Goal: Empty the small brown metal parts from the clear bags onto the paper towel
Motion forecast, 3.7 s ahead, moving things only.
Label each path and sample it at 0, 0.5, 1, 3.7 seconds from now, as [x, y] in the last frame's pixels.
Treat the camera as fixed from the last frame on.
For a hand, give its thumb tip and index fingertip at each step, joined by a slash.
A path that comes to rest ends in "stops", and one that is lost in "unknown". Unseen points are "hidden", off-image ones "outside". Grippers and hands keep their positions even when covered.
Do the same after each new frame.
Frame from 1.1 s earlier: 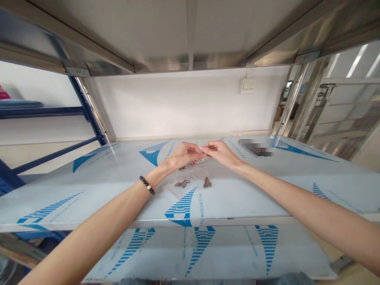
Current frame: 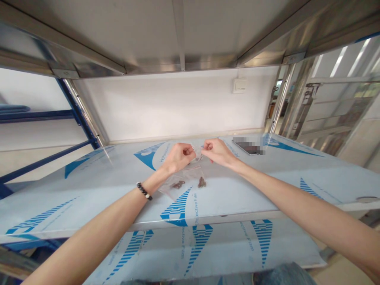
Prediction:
small clear zip bag: [198, 156] [199, 154] [197, 151] [202, 146]
bunch of small brown metal parts: [198, 159] [198, 156] [197, 153] [212, 145]
left hand: [193, 156]/[189, 159] [197, 158]/[194, 161] [195, 144]/[194, 151] [208, 138]/[206, 130]
right hand: [202, 153]/[206, 155] [204, 156]/[201, 149] [204, 151]/[202, 144] [211, 140]/[211, 138]

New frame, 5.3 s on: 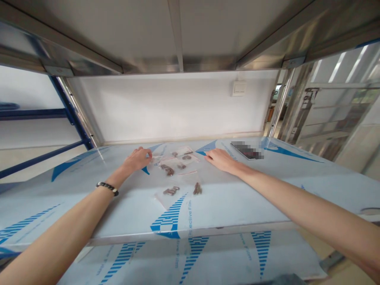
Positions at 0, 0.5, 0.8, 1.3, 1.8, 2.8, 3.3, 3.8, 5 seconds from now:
left hand: [150, 160]/[151, 159] [146, 153]/[151, 150] [151, 147]/[157, 148] [160, 149]/[165, 151] [161, 149]/[166, 151] [163, 154]/[166, 154] [181, 164]/[184, 169] [176, 161]/[180, 162] [188, 144]/[185, 147]
right hand: [206, 158]/[212, 162] [208, 152]/[210, 159] [216, 145]/[216, 153] [216, 172]/[215, 167] [218, 165]/[216, 166] [209, 149]/[203, 148] [194, 159]/[189, 161] unknown

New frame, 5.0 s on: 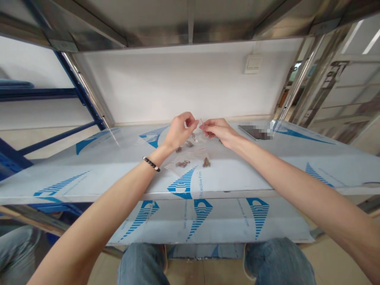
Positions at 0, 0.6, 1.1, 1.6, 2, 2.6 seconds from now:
bunch of small brown metal parts: [195, 139] hidden hidden hidden [201, 133] hidden
left hand: [197, 122]/[195, 125] [202, 132]/[198, 135] [196, 133]/[194, 138] [195, 129]/[194, 133] [194, 121]/[193, 127] [197, 126]/[196, 128]
right hand: [200, 129]/[201, 129] [197, 128]/[198, 131] [197, 130]/[200, 134] [203, 128]/[203, 119] [206, 124]/[204, 118] [209, 120]/[212, 110]

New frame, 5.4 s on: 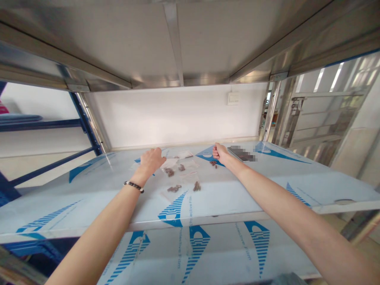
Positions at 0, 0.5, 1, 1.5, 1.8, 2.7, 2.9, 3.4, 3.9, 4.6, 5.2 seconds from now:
small clear zip bag: [156, 162] hidden hidden hidden hidden hidden hidden hidden [143, 162] stops
small clear zip bag: [182, 167] [182, 167] [182, 167] [182, 167] [182, 167] [182, 167] [183, 166] [184, 165] [186, 159] [191, 155] [193, 155]
left hand: [163, 159]/[161, 158] [218, 177]/[223, 168] [219, 175]/[219, 165] [209, 157]/[213, 151] [174, 157]/[176, 153] [184, 142]/[194, 131] [192, 165]/[197, 160] [182, 164]/[184, 164] [181, 159]/[184, 160] [190, 154]/[189, 145] [196, 150]/[190, 155]

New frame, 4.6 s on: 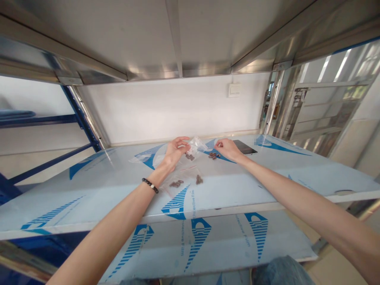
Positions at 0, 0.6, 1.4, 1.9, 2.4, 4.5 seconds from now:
small clear zip bag: [192, 149] [195, 149] [195, 156] [195, 158] [196, 154] [190, 148]
left hand: [191, 148]/[190, 139] [197, 144]/[191, 149] [199, 153]/[199, 159] [195, 155]/[197, 162] [191, 154]/[187, 159] [191, 142]/[189, 152]
right hand: [214, 147]/[214, 150] [189, 141]/[195, 144] [189, 148]/[196, 155] [188, 150]/[195, 156] [200, 152]/[200, 148] [193, 144]/[194, 144]

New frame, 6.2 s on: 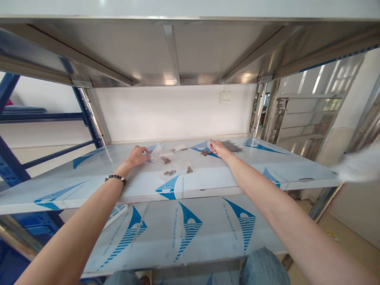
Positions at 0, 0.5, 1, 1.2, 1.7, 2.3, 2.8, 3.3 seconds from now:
white paper towel: [360, 166] [360, 166] [198, 160] [196, 151] [193, 142] [194, 149] [196, 147] [204, 154]
left hand: [150, 156]/[150, 153] [174, 150]/[180, 150] [194, 161]/[194, 162] [194, 149]/[194, 150] [192, 137]/[191, 139] [194, 137]/[191, 142] [194, 133]/[188, 138] [202, 132]/[201, 137]

